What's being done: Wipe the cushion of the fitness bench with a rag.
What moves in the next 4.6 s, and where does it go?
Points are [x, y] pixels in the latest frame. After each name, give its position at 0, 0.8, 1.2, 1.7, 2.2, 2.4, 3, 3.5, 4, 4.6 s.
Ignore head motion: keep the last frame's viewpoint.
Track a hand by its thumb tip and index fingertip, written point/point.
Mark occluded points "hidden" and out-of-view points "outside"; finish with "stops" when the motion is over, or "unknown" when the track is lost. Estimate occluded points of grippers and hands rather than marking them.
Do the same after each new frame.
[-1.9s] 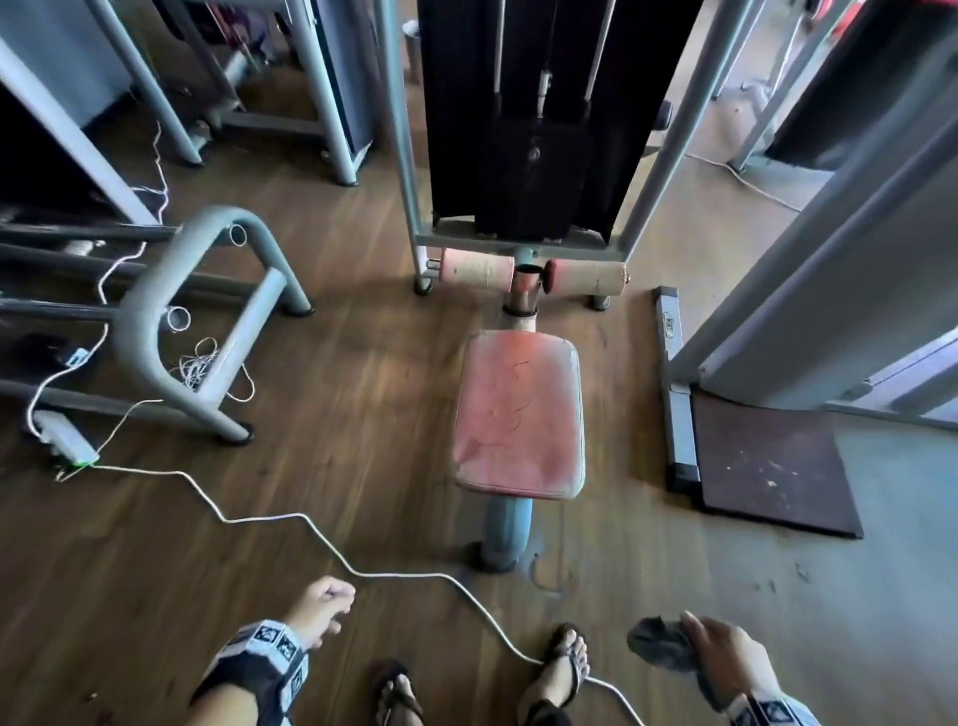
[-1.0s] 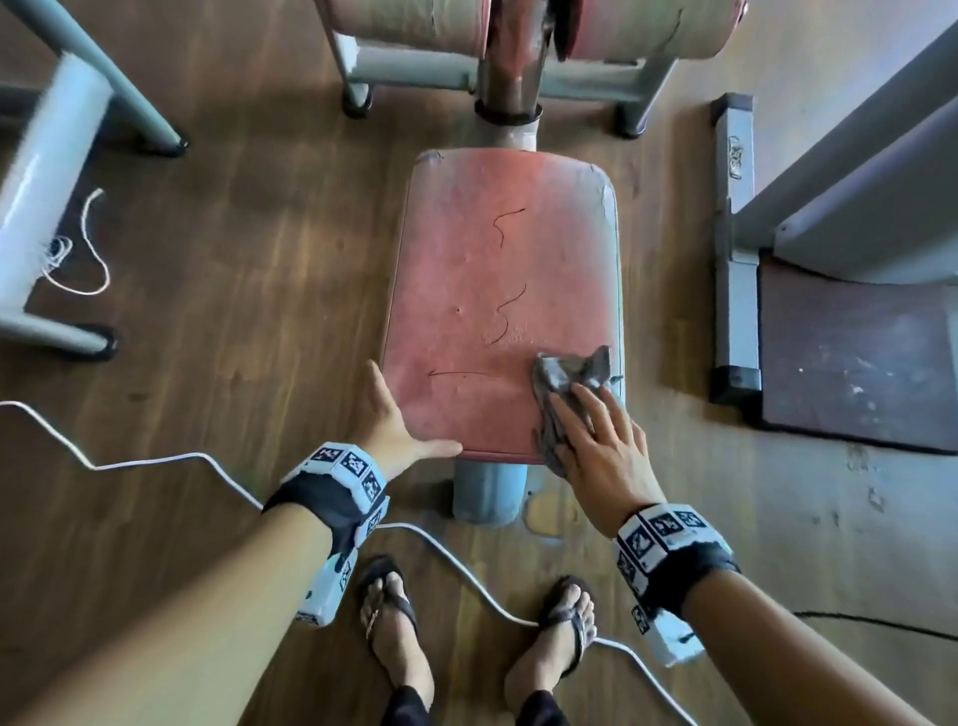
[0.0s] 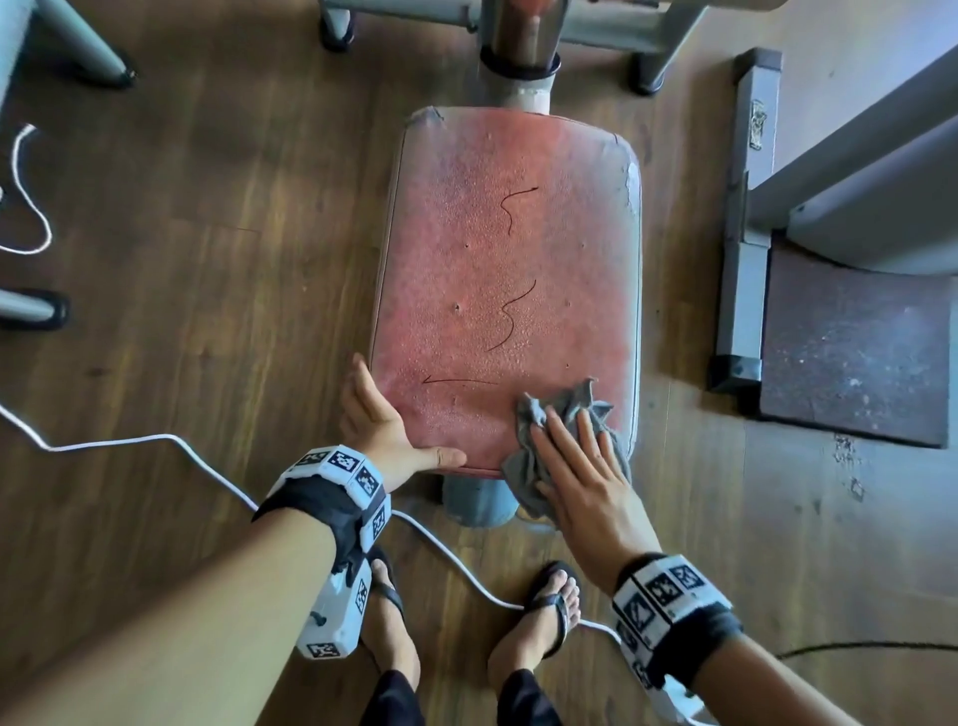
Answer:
grey rag: [560, 440] [539, 418] [518, 414] [470, 400] [436, 376] [426, 314] [532, 414] [537, 384] [542, 380] [552, 357]
left hand: [468, 461]/[354, 357] [468, 461]/[355, 356] [450, 469]/[357, 359] [377, 458]/[365, 404] [352, 445]/[360, 410] [351, 438]/[358, 409] [416, 358]/[374, 327] [420, 355]/[370, 325] stops
right hand: [548, 485]/[539, 430] [505, 463]/[497, 406] [473, 464]/[477, 398] [430, 445]/[428, 381] [392, 425]/[394, 357] [380, 327]/[381, 262] [492, 452]/[499, 389] [496, 417]/[500, 350] [500, 395]/[502, 330] [511, 362]/[519, 298]

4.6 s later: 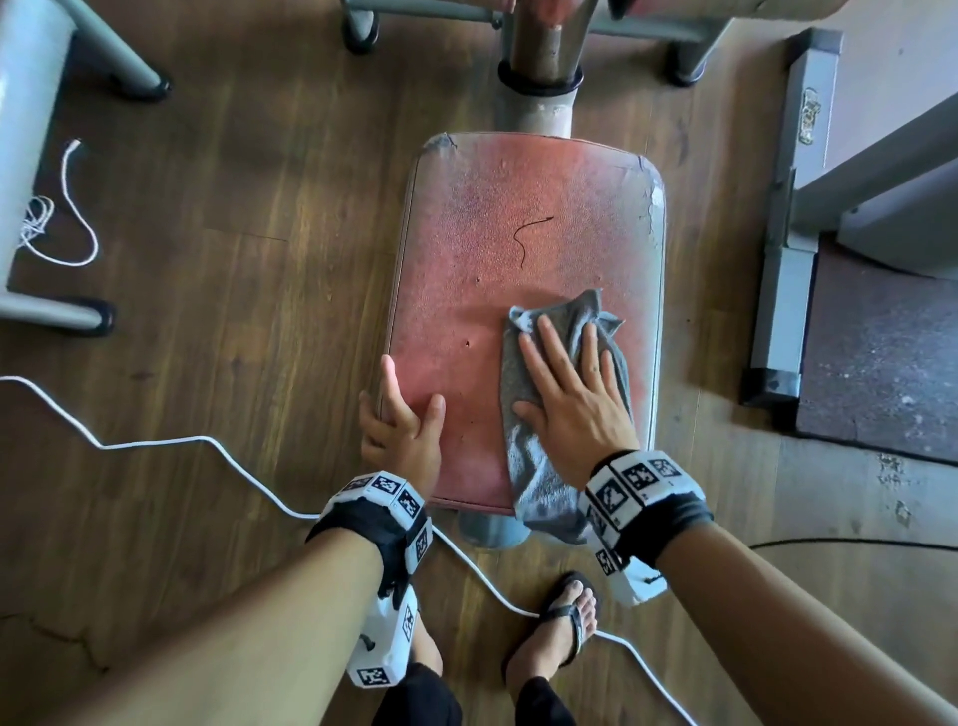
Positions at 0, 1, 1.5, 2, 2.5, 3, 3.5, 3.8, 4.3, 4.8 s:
grey rag: [563, 397] [594, 328] [632, 216] [643, 285] [643, 272] [639, 329] [638, 359] [629, 449] [618, 476] [595, 513]
left hand: [435, 391]/[380, 357] [433, 394]/[379, 360] [438, 394]/[380, 362] [441, 393]/[383, 361] [440, 395]/[382, 362] [436, 392]/[382, 361] [430, 393]/[380, 357] [430, 393]/[379, 360] [433, 397]/[382, 364] [396, 458]/[385, 397]
right hand: [521, 400]/[531, 334] [546, 382]/[539, 317] [606, 227]/[610, 180] [632, 232]/[667, 189] [628, 231]/[671, 190] [625, 293]/[674, 250] [622, 353]/[670, 304] [616, 431]/[666, 385] [618, 457]/[668, 420] [593, 509]/[647, 505]

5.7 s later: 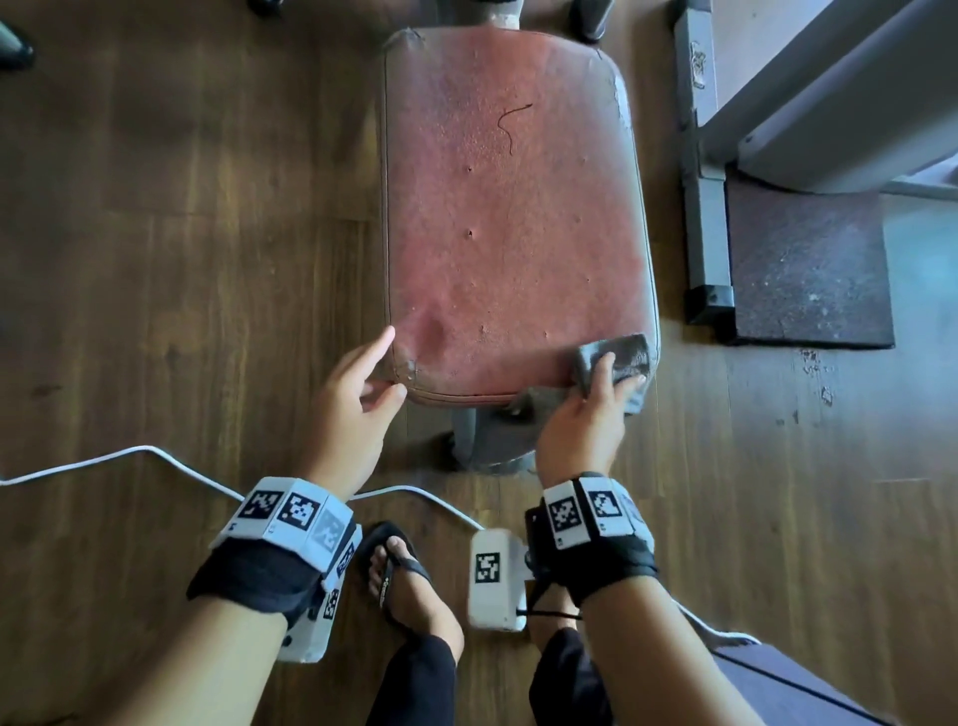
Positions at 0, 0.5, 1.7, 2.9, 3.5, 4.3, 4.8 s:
grey rag: [606, 371] [519, 285] [532, 215] [532, 388] [502, 412] [411, 301] [402, 272]
left hand: [400, 387]/[392, 328] [417, 375]/[396, 326] [567, 254]/[559, 200] [560, 402]/[548, 415] [521, 424]/[518, 428] [395, 319]/[380, 278] [403, 272]/[374, 248]
right hand: [589, 395]/[612, 347] [516, 258]/[527, 206] [629, 320]/[642, 264] [627, 327]/[636, 265] [628, 326]/[639, 264] [576, 280]/[631, 236] [572, 280]/[631, 234]

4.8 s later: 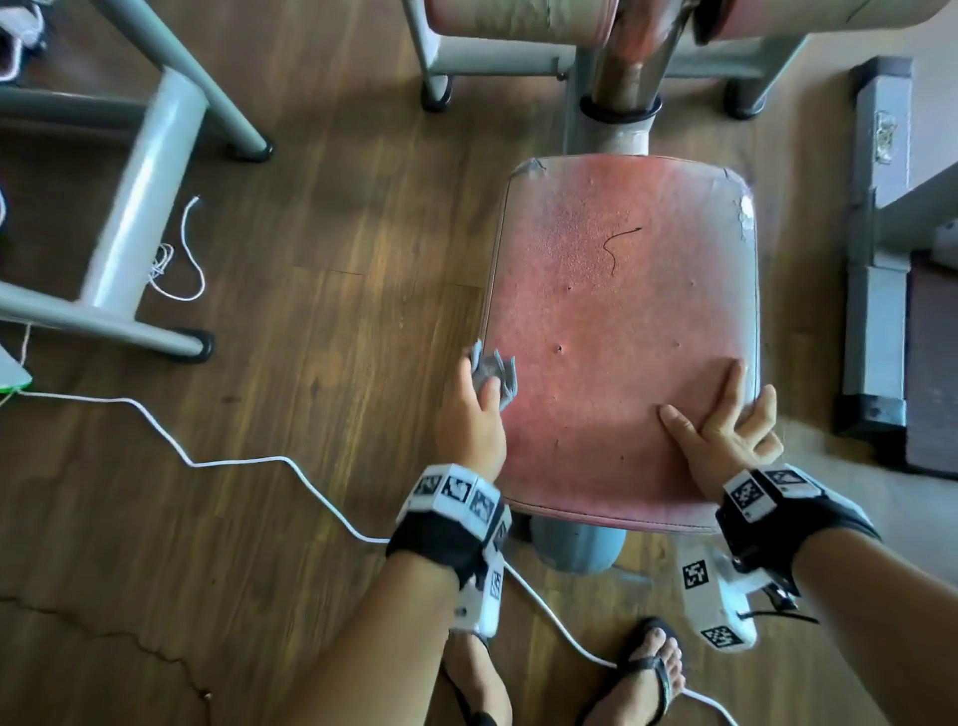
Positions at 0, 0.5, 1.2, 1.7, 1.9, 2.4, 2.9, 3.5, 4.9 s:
grey rag: [493, 374] [501, 349] [504, 313] [518, 230] [522, 220] [530, 198] [568, 289] [569, 293] [601, 266]
left hand: [492, 377]/[472, 349] [500, 360]/[473, 315] [502, 315]/[476, 272] [517, 234]/[491, 189] [520, 224]/[498, 177] [562, 220]/[548, 172] [605, 345]/[617, 284] [610, 343]/[621, 280] [648, 322]/[657, 258]

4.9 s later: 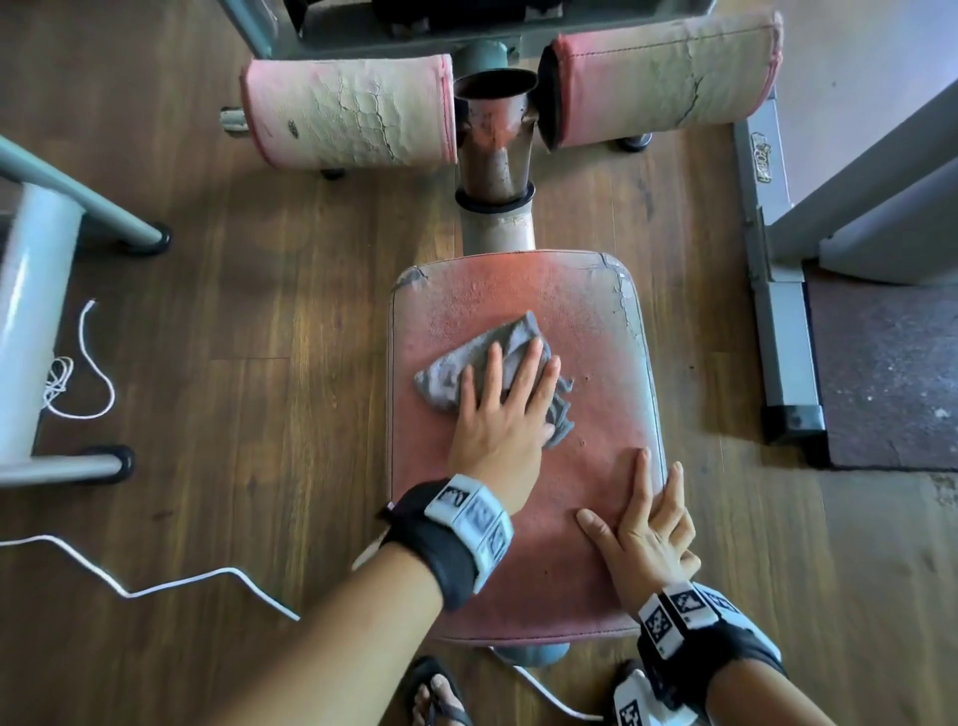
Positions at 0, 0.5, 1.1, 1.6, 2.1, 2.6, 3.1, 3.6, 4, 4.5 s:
grey rag: [495, 374] [501, 289] [479, 268] [472, 266] [494, 263] [487, 266] [589, 270] [595, 286] [462, 273] [423, 438]
left hand: [550, 424]/[548, 360] [566, 320]/[549, 260] [482, 272]/[485, 249] [480, 275]/[487, 256] [495, 267]/[495, 251] [490, 274]/[499, 253] [586, 275]/[606, 253] [595, 299]/[617, 259] [465, 282]/[470, 243] [431, 448]/[381, 390]

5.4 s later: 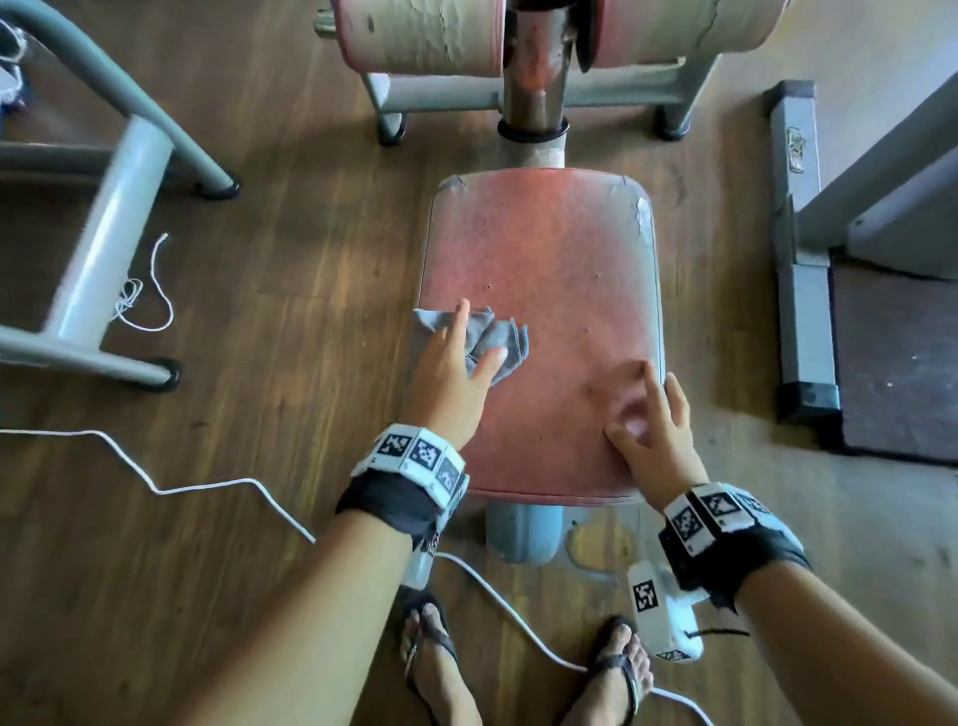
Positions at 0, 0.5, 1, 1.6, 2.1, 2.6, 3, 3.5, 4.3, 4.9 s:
grey rag: [479, 341] [489, 400] [526, 228] [475, 334] [498, 410] [573, 418] [574, 421] [608, 447] [617, 455] hidden
left hand: [496, 349]/[469, 304] [498, 449]/[496, 400] [536, 267]/[537, 220] [469, 381]/[479, 349] [498, 463]/[520, 413] [586, 472]/[603, 404] [442, 442]/[436, 401] [452, 452]/[436, 404] [451, 454]/[437, 405] unknown
right hand: [612, 428]/[651, 362] [604, 424]/[653, 366] [593, 413]/[645, 364] [594, 410]/[649, 358] [594, 413]/[643, 360] [658, 444]/[660, 385] [512, 455]/[522, 393] [600, 455]/[612, 422] [601, 458]/[625, 413] unknown

